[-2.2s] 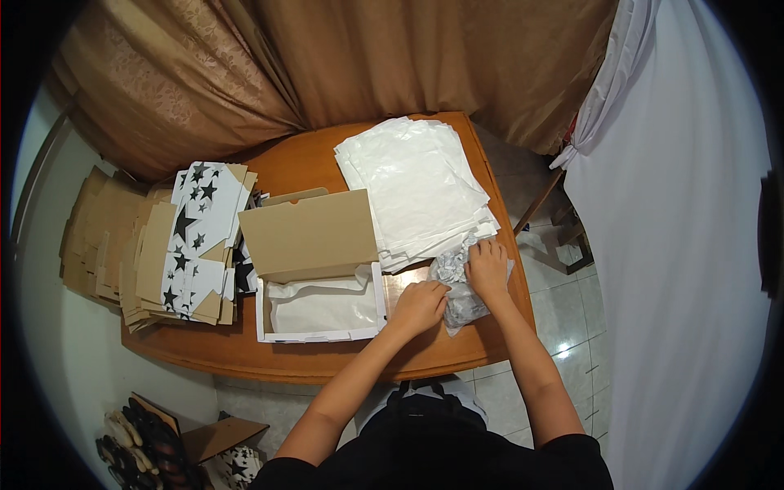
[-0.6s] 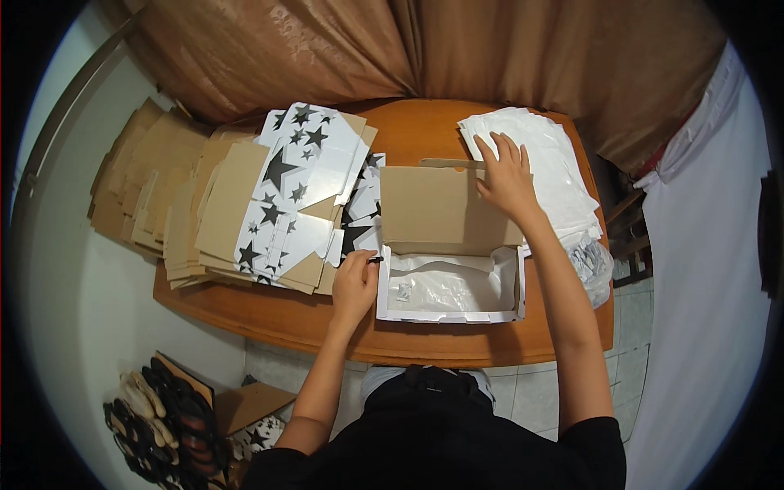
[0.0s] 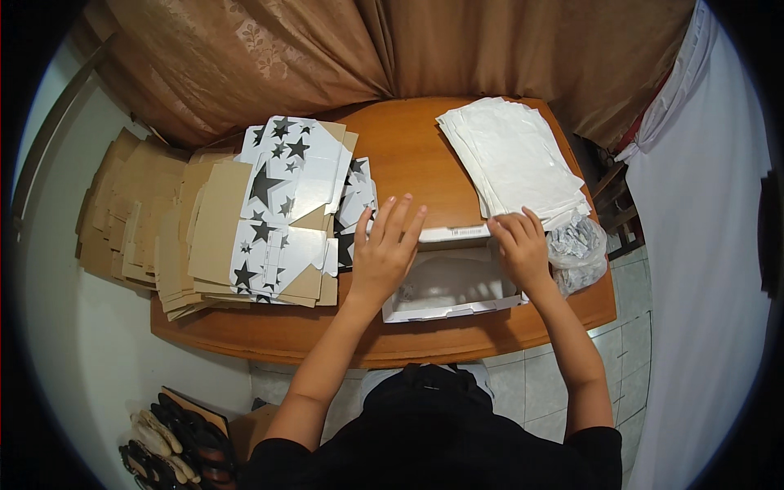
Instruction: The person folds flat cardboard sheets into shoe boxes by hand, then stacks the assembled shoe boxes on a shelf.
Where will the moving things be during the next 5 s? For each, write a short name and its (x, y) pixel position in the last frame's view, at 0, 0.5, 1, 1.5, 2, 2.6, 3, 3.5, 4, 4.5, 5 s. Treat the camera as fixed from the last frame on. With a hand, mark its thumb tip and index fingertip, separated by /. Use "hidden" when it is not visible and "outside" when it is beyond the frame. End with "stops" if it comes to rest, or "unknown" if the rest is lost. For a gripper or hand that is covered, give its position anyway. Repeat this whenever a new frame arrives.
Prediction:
left hand: (409, 240)/(420, 212) (425, 263)/(430, 249) (417, 284)/(429, 266) (418, 289)/(435, 272) (419, 307)/(431, 287) (424, 305)/(425, 296) (445, 313)/(445, 304) (442, 313)/(447, 305) stops
right hand: (501, 237)/(492, 222) (465, 313)/(465, 300) (469, 324)/(461, 316) (482, 298)/(476, 276) (483, 304)/(476, 284) (479, 309)/(479, 301) (465, 317)/(466, 310) (462, 319)/(462, 313) (464, 317)/(463, 313) (465, 316)/(463, 311) (464, 314)/(462, 305)

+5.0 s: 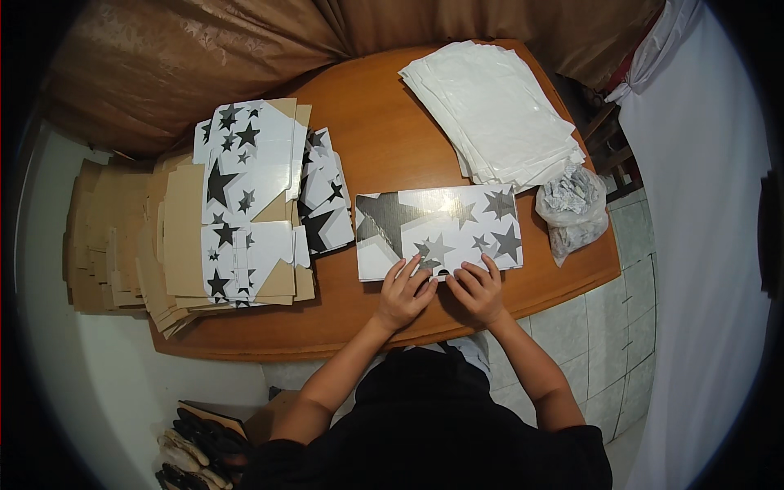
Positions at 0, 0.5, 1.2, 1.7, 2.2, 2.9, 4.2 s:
star-patterned shoe box: (439, 233) (439, 232) (440, 232) (433, 227) (427, 237) (444, 220) (423, 285)
left hand: (428, 285)/(436, 280) (429, 285)/(435, 281) (440, 281)/(438, 268) (453, 273)/(456, 237) (420, 285)/(438, 253) (400, 302)/(396, 266) (428, 331)/(408, 318)
right hand: (454, 289)/(451, 280) (454, 287)/(451, 280) (453, 279)/(455, 271) (465, 183)/(470, 181) (468, 214)/(482, 222) (475, 270)/(480, 246) (474, 297)/(455, 307)

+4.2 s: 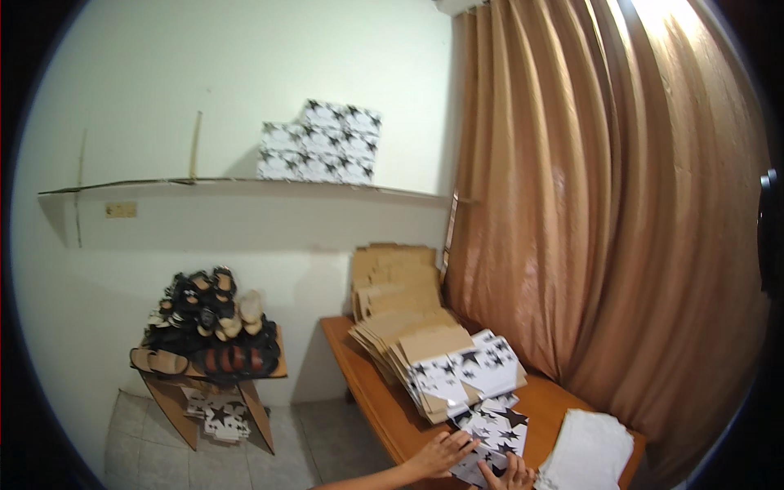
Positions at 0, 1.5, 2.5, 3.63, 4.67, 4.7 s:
star-patterned shoe box: (490, 446) (248, 113) (285, 104) (289, 105) (297, 99) (297, 99)
left hand: (452, 473)/(478, 440) (236, 143)/(238, 115) (269, 121)/(273, 92) (280, 137)/(268, 112) (310, 175)/(307, 166) (317, 185)/(315, 177)
right hand: (486, 483)/(485, 465) (273, 135)/(251, 128) (300, 121)/(286, 99) (285, 133)/(296, 116) (321, 169)/(324, 170) (326, 178)/(329, 180)

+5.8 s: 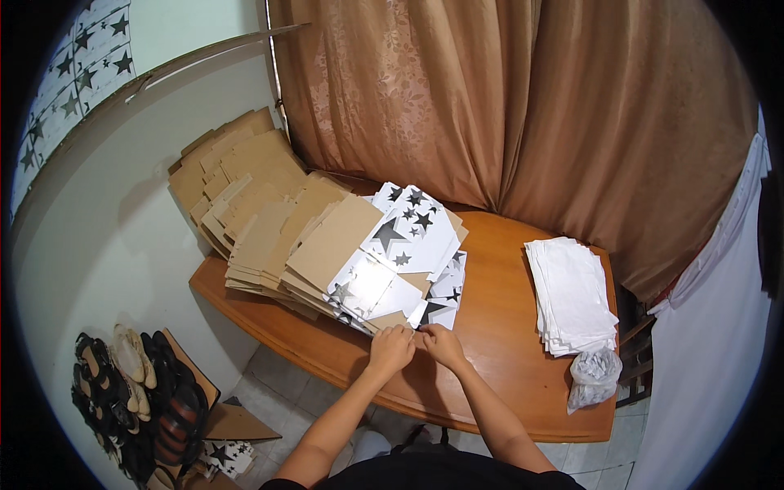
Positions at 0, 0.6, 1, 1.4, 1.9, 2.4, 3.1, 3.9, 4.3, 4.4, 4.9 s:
star-patterned foldable cardboard shoe box: (377, 257) (376, 254) (393, 251) (448, 277) (544, 315) (529, 330) (509, 343) (498, 344) stops
left hand: (411, 343)/(407, 337) (395, 321)/(391, 289) (401, 311)/(416, 283) (460, 328)/(466, 299) (522, 363)/(520, 332) (497, 353)/(486, 322) (468, 370)/(458, 348) (462, 374)/(460, 352) (463, 374)/(468, 352) (463, 374)/(467, 352) (465, 384)/(470, 365)
right hand: (424, 335)/(423, 330) (405, 306)/(415, 293) (437, 291)/(438, 288) (473, 327)/(470, 320) (549, 343)/(547, 329) (545, 350)/(543, 337) (525, 345)/(531, 322) (501, 355)/(519, 322) (494, 351)/(512, 320) (495, 347)/(512, 316) (496, 345)/(510, 313)

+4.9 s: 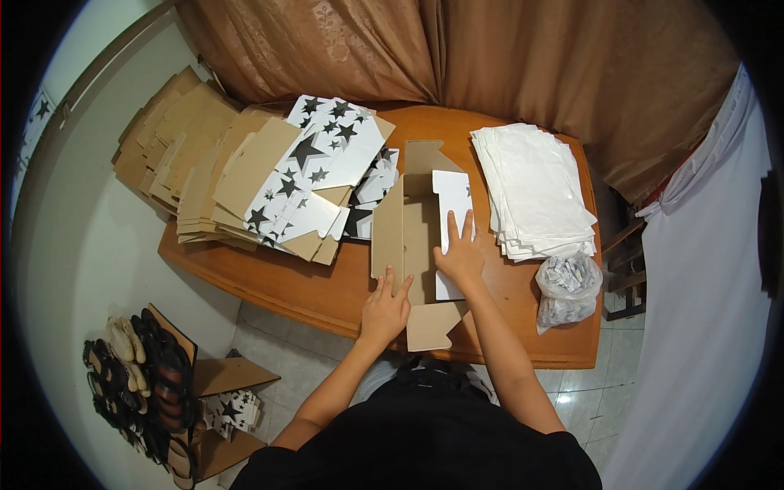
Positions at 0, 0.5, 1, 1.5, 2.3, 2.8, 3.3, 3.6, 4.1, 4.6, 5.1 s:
left hand: (404, 299)/(408, 278) (405, 303)/(410, 292) (413, 326)/(422, 310) (420, 283)/(426, 264) (423, 281)/(435, 266) (421, 286)/(433, 271) (441, 182)/(454, 170) (432, 211)/(443, 206) (428, 219)/(432, 217) (422, 217)/(423, 215) (411, 177)/(413, 165)
right hand: (440, 252)/(453, 213) (438, 256)/(451, 216) (436, 249)/(450, 230) (441, 245)/(459, 238) (441, 248)/(460, 236) (441, 255)/(462, 246) (440, 259)/(460, 249) (441, 260)/(460, 250) (442, 258)/(461, 249) (437, 253)/(453, 245) (440, 254)/(455, 232)

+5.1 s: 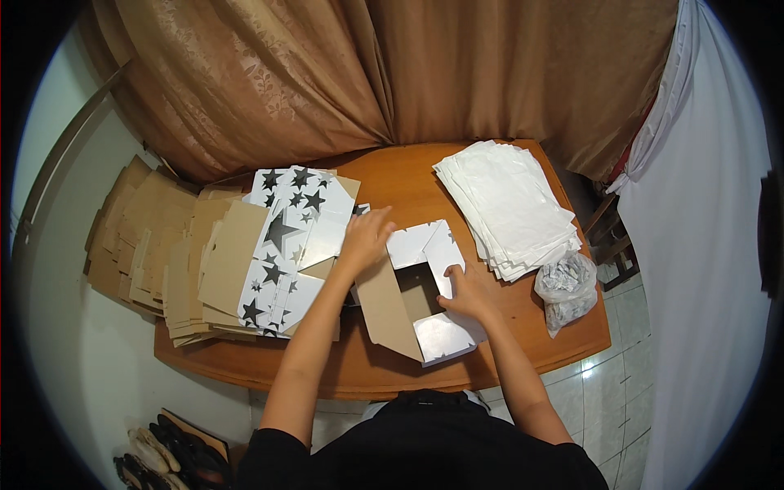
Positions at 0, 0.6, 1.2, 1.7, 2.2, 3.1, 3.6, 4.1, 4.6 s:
star-patterned foldable cardboard shoe box: (421, 290) (444, 307) (450, 337) (452, 351) (452, 339) (445, 319) (448, 282) (443, 304) (441, 309)
left hand: (394, 234)/(392, 220) (380, 311)/(389, 296) (415, 380)/(405, 377) (425, 374)/(410, 361) (443, 378)/(428, 356) (380, 315)/(378, 303) (381, 317)/(366, 293) (390, 328)/(359, 310) (435, 343)/(425, 316)
right hand: (441, 299)/(449, 273) (465, 305)/(458, 281) (502, 338)/(495, 333) (487, 364)/(496, 337) (471, 360)/(474, 341) (523, 286)/(506, 291) (509, 312)/(517, 293) (517, 312)/(518, 298) (490, 296)/(496, 279)

